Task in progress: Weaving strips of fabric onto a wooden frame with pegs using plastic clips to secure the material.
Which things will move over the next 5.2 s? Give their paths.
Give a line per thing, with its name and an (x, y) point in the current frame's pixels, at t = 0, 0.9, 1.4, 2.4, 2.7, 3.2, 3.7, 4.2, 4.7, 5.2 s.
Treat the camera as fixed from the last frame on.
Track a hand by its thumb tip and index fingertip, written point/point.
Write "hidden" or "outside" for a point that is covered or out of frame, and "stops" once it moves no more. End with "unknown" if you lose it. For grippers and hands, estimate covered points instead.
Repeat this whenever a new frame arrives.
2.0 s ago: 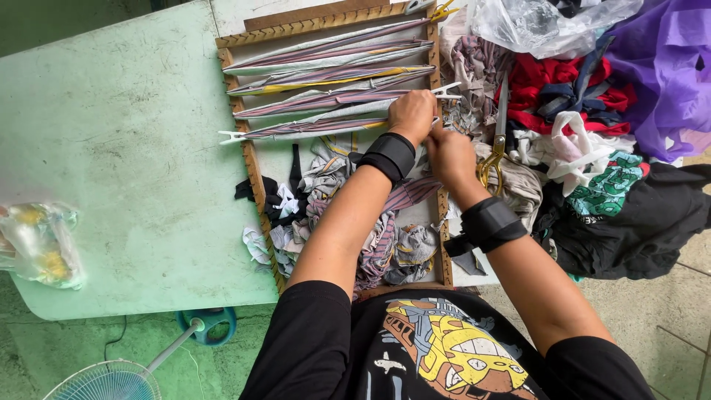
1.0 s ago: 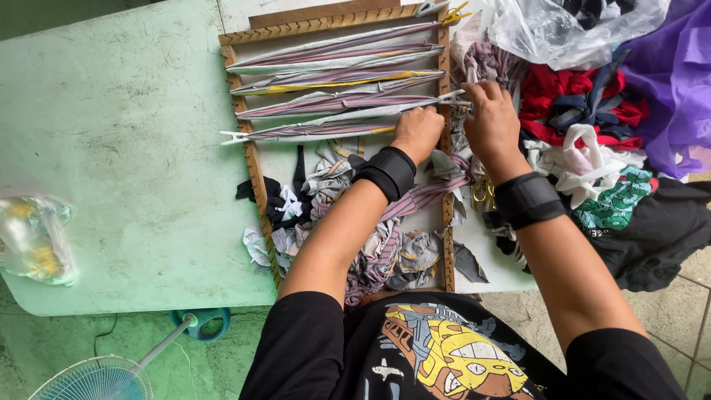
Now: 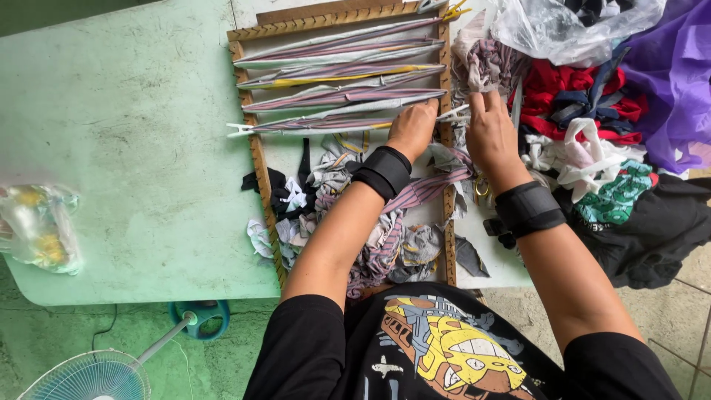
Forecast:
white plastic clothespin: (453, 114) (464, 90) stops
pink and grey fabric strips: (428, 117) (424, 166) (405, 172) (398, 171) (400, 170) (399, 169) (400, 170) (397, 170) (382, 173) (353, 138)
left hand: (423, 117)/(429, 111) (427, 203)/(419, 155) (406, 196)/(391, 159) (367, 220)/(365, 206) (367, 220)/(365, 203) (367, 218)/(366, 201) (367, 215)/(367, 199) (366, 214)/(366, 198) (354, 205)/(350, 194) (337, 150)/(331, 150)
right hand: (474, 122)/(470, 99) (425, 196)/(417, 191) (447, 216)/(429, 199) (441, 208)/(434, 199) (446, 209)/(438, 198) (445, 209)/(441, 201) (452, 209)/(442, 195) (448, 208)/(440, 196) (454, 205)/(439, 190) (375, 176)/(363, 167)

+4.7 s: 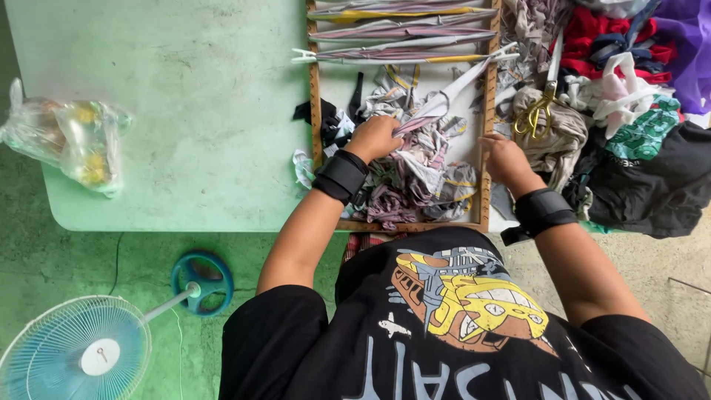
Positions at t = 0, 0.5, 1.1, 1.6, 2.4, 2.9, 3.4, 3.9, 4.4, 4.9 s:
pink and grey fabric strips: (431, 109) (409, 68) (417, 69) (372, 75) (346, 72) (369, 78) (395, 97) (395, 94) (349, 75) (337, 80)
left hand: (402, 141)/(397, 132) (396, 76)/(389, 78) (377, 81)/(372, 78) (344, 79)/(341, 81) (278, 78)/(277, 86) (326, 69)/(333, 76) (354, 65)/(354, 77) (301, 72)/(295, 72) (302, 74)/(301, 75) (308, 85)/(305, 91)
right hand: (494, 150)/(479, 137) (426, 109)/(413, 103) (476, 50)/(476, 54) (390, 96)/(384, 92) (379, 96)/(382, 89) (359, 86)/(351, 82) (371, 119)/(364, 117) (380, 106)/(372, 104) (306, 85)/(309, 92) (291, 106)/(297, 110)

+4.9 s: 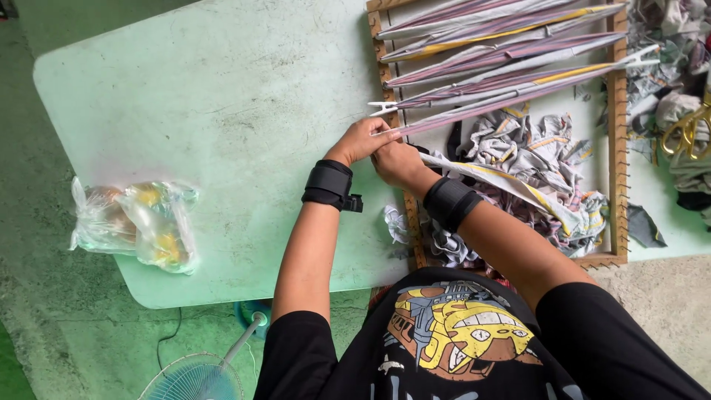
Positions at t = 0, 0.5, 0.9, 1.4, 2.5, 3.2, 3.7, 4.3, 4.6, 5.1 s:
white plastic clothespin: (383, 108) (383, 108) (383, 108) (383, 108) (383, 108) (383, 108) (385, 104) (383, 125) (391, 124) (394, 118)
pink and grey fabric strips: (428, 123) (426, 131) (426, 115) (451, 104) (452, 104) (443, 102) (437, 107) (436, 104) (436, 105) (443, 105)
left hand: (399, 135)/(389, 138) (395, 146)/(388, 141) (383, 126)/(377, 128) (381, 122)/(380, 119) (404, 148)/(403, 142) (398, 160)/(402, 139) (380, 115)/(382, 95) (377, 136)/(379, 120) (382, 128)/(389, 118) (381, 134)/(382, 106)
right hand: (376, 157)/(381, 157) (368, 171)/(374, 168) (379, 154)/(386, 135) (395, 121)/(394, 116) (395, 126)/(391, 122) (401, 131)/(404, 125) (414, 138)/(408, 125) (415, 130)/(410, 116) (415, 133)/(410, 118) (423, 138)/(418, 105)

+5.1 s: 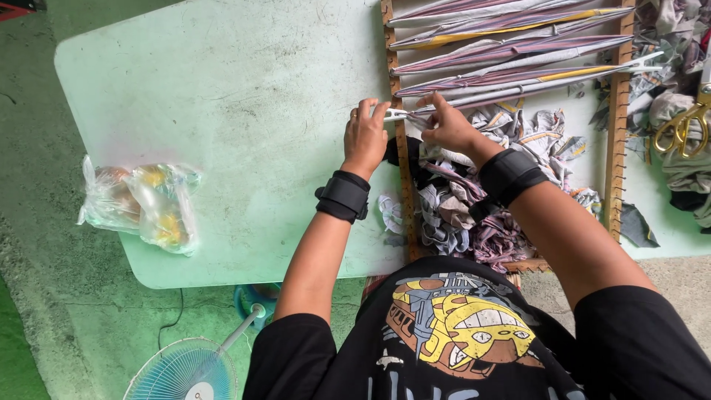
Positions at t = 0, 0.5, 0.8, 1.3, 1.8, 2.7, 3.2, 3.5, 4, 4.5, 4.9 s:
white plastic clothespin: (394, 114) (404, 127) stops
pink and grey fabric strips: (444, 106) (480, 136) (521, 132) (557, 111) (584, 121) (569, 137) (586, 131) (595, 132) (568, 129) (575, 140) (567, 154)
left hand: (382, 131)/(385, 104) (432, 152)/(438, 138) (458, 171)/(461, 142) (459, 196)/(454, 190) (515, 141)/(515, 135) (535, 167)/(524, 151) (555, 148)/(549, 149) (557, 137)/(554, 138) (561, 133)/(555, 134) (554, 149)/(545, 137) (562, 147)/(556, 147)
right hand: (424, 137)/(420, 105) (504, 176)/(502, 167) (566, 160)/(561, 159) (608, 116)/(615, 106) (644, 119)/(630, 125) (654, 141)/(642, 146) (692, 133)/(685, 128) outside (576, 131)/(576, 123) (602, 142)/(608, 137) (578, 167)/(579, 160)

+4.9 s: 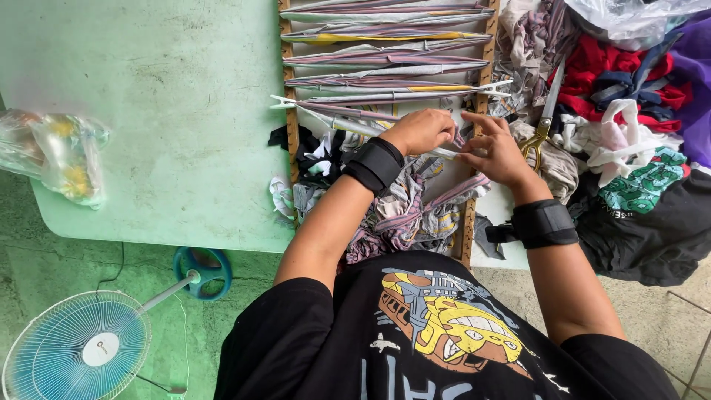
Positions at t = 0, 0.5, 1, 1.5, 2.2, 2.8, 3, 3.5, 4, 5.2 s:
white plastic clothespin: (495, 89) (495, 89) (495, 89) (495, 89) (495, 89) (495, 89) (495, 89) (495, 89) (491, 88) (464, 79)
pink and grey fabric strips: (453, 147) (473, 124) (494, 97) (503, 95) (501, 100) (481, 117) (479, 117) (475, 118) (467, 122) (464, 132)
left hand: (449, 139)/(445, 139) (451, 140)/(452, 132) (461, 117)/(470, 107) (471, 108)/(470, 107) (473, 111)/(472, 110) (471, 114)/(471, 116) (473, 121)/(469, 110) (465, 113)/(465, 116) (463, 111)/(464, 115) (315, 131)/(292, 115)
right hand: (462, 161)/(464, 154) (487, 130)/(492, 131) (491, 108)/(512, 114) (486, 112)/(508, 121) (495, 119)/(499, 112) (465, 147)/(464, 137) (461, 149)/(463, 145) (463, 144)/(465, 147) (506, 103)/(500, 91) (477, 186)/(490, 180)

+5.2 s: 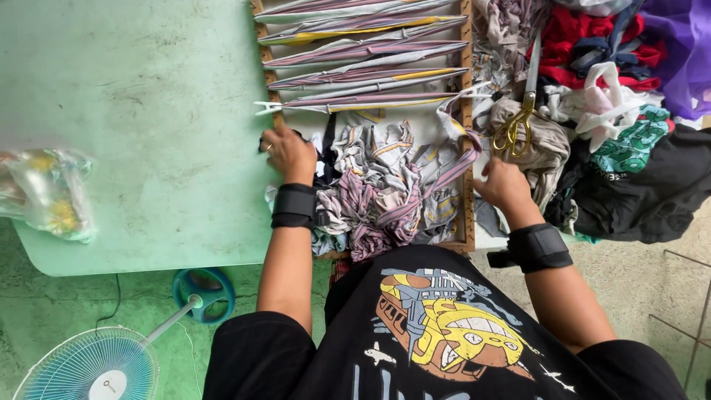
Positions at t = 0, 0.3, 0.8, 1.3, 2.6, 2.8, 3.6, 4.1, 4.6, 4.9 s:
pink and grey fabric strips: (458, 131) (458, 131) (458, 131) (457, 135) (466, 130) (466, 126) (460, 118) (406, 101) (389, 116) (370, 91)
wooden weaving frame with pegs: (372, 113) (377, 118) (372, 89) (373, 83) stops
left hand: (310, 143)/(286, 129) (296, 153)/(284, 152) (295, 128)/(283, 121) (395, 133)/(397, 112) (444, 160)/(447, 154) (448, 169)/(458, 157) (415, 159)/(417, 152) (405, 107)/(400, 100) (372, 119)/(369, 119) (379, 86)/(381, 93)
right hand: (474, 181)/(487, 174) (469, 196)/(477, 192) (474, 159)/(484, 156) (458, 147)/(456, 148) (479, 174)/(467, 148) (475, 168)/(462, 144) (473, 156)/(468, 125) (416, 168)/(410, 146) (420, 135)/(426, 137) (428, 91)/(422, 101)

